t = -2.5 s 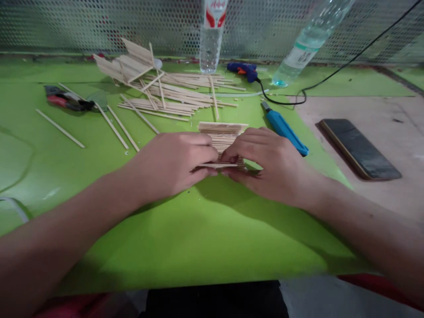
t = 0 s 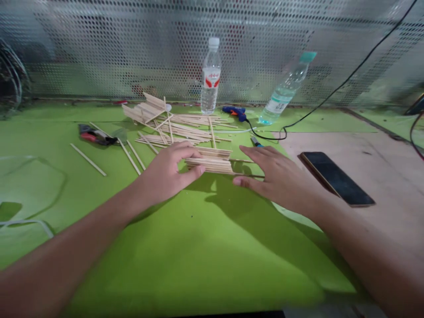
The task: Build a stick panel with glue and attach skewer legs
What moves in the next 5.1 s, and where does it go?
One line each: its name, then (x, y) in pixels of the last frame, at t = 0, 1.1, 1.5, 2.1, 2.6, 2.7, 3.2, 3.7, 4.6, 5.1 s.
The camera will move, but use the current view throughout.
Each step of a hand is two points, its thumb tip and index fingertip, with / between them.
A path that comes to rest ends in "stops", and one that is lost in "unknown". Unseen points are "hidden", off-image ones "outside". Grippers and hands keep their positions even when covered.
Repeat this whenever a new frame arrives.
wooden stick panel with two skewer legs: (211, 162) (217, 163) (216, 166) (217, 145) (277, 104) (266, 110) (273, 110) (269, 112) (238, 141) (234, 138)
left hand: (206, 167)/(203, 166) (209, 180)/(211, 183) (211, 180)/(209, 185) (165, 120)/(185, 122) (198, 142)/(202, 143) (201, 147)/(206, 145) (218, 165)/(222, 172) (226, 200)/(262, 214) (248, 209)/(252, 185) (247, 187)/(255, 205)
right hand: (233, 177)/(238, 147) (244, 176)/(240, 140) (244, 178)/(236, 147) (239, 173)/(245, 129) (255, 177)/(227, 149) (257, 171)/(223, 153) (251, 170)/(227, 150) (242, 168)/(240, 143) (232, 216)/(206, 179) (230, 203)/(212, 190)

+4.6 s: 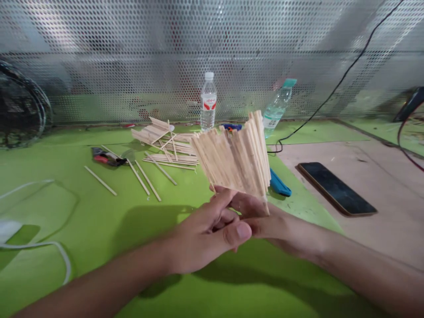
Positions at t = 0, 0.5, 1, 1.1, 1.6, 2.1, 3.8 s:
wooden stick panel with two skewer legs: (235, 161) (232, 159) (232, 155) (237, 152) (269, 133) (272, 140) hidden
left hand: (249, 223)/(252, 199) (246, 203)/(255, 219) (252, 257)/(280, 262) (247, 244)/(262, 255) (212, 184)/(223, 192) (189, 169)/(185, 168) unknown
right hand: (235, 230)/(209, 195) (232, 218)/(215, 206) (235, 213)/(218, 187) (235, 212)/(218, 182) (254, 186)/(229, 169) (263, 172)/(246, 165) (239, 201)/(230, 159)

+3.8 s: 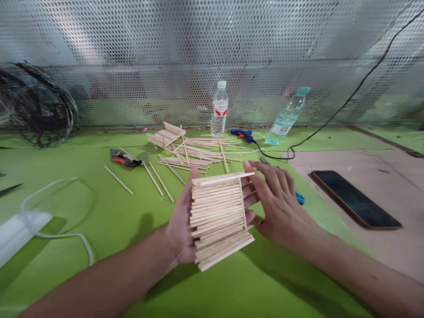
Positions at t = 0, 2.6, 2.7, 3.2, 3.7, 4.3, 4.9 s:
wooden stick panel with two skewer legs: hidden (216, 165) (277, 129) (264, 137) (273, 122) (277, 123) (209, 166)
right hand: (250, 206)/(244, 165) (247, 208)/(245, 171) (259, 196)/(249, 168) (248, 203)/(243, 173) (251, 195)/(248, 170) (254, 195)/(247, 169) (242, 206)/(249, 169)

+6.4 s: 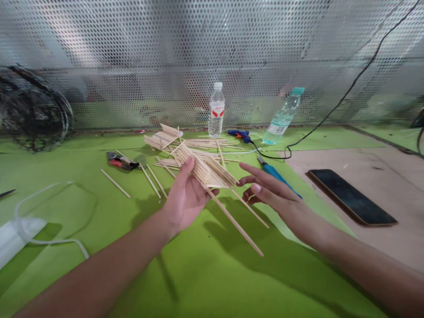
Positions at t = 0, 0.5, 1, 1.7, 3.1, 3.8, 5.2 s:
wooden stick panel with two skewer legs: (204, 170) (220, 182) (233, 199) (232, 196) (230, 190) (230, 191) (277, 186)
left hand: (194, 156)/(215, 160) (212, 173)/(224, 169) (221, 189)/(238, 180) (221, 187)/(236, 182) (217, 180)/(222, 187) (218, 178)/(222, 187) (216, 173)/(233, 182)
right hand: (253, 183)/(241, 166) (242, 196)/(234, 179) (241, 201)/(235, 179) (245, 191)/(232, 179) (245, 193)/(243, 188) (244, 192)/(241, 187) (254, 180)/(236, 183)

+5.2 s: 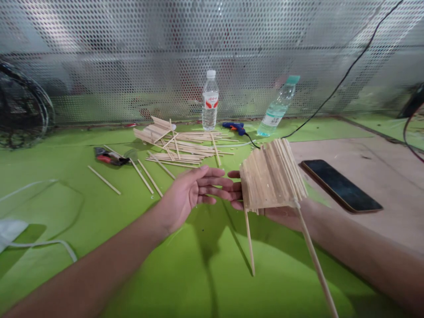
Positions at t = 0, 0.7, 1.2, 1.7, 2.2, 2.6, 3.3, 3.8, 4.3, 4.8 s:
wooden stick panel with two skewer legs: (272, 177) (272, 178) (228, 177) (219, 183) (223, 184) (224, 188) (224, 201) (224, 201) (223, 202) (224, 198)
short wooden stick strip: hidden hidden (249, 186) (252, 185) (260, 179) (260, 180) (255, 191) (256, 191) (254, 194) (254, 195)
left hand: (209, 165)/(227, 174) (210, 168)/(219, 174) (214, 165)/(222, 173) (210, 179)/(207, 174) (216, 169)/(213, 176) (218, 170)/(213, 185) (230, 177)/(222, 173) (228, 180)/(224, 178) (229, 183)/(222, 176) (224, 178)/(221, 175)
right hand: (248, 171)/(231, 175) (252, 170)/(231, 176) (237, 189)/(227, 171) (243, 177)/(234, 168) (244, 177)/(250, 176) (239, 182)/(251, 177) (234, 198)/(245, 183) (234, 198)/(243, 183) (238, 200)/(239, 183) (238, 194)/(240, 193)

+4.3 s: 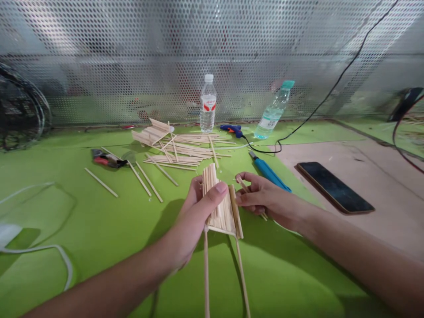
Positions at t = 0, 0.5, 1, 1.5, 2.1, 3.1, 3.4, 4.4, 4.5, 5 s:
wooden stick panel with two skewer legs: (221, 205) (221, 200) (225, 204) (227, 209) (231, 215) (230, 214) (228, 211) (223, 205) (222, 204) (213, 190)
short wooden stick strip: (250, 196) (251, 197) (250, 196) (246, 191) (248, 192) (249, 187) (249, 184) (249, 182) (249, 182) (254, 181)
left hand: (226, 186)/(220, 178) (221, 181)/(218, 177) (221, 180)/(231, 189) (231, 184)/(241, 194) (236, 194)/(243, 199) (234, 189)/(241, 194) (232, 190)/(238, 192) (219, 182)/(234, 188) (219, 180)/(232, 186) (204, 166)/(216, 170)
right hand: (235, 203)/(236, 185) (235, 196)/(238, 195) (232, 197)/(238, 202) (235, 198)/(247, 207) (235, 201)/(254, 205) (235, 194)/(248, 200) (235, 192)/(245, 197) (236, 188)/(244, 194) (238, 188)/(245, 195) (242, 182)/(243, 191)

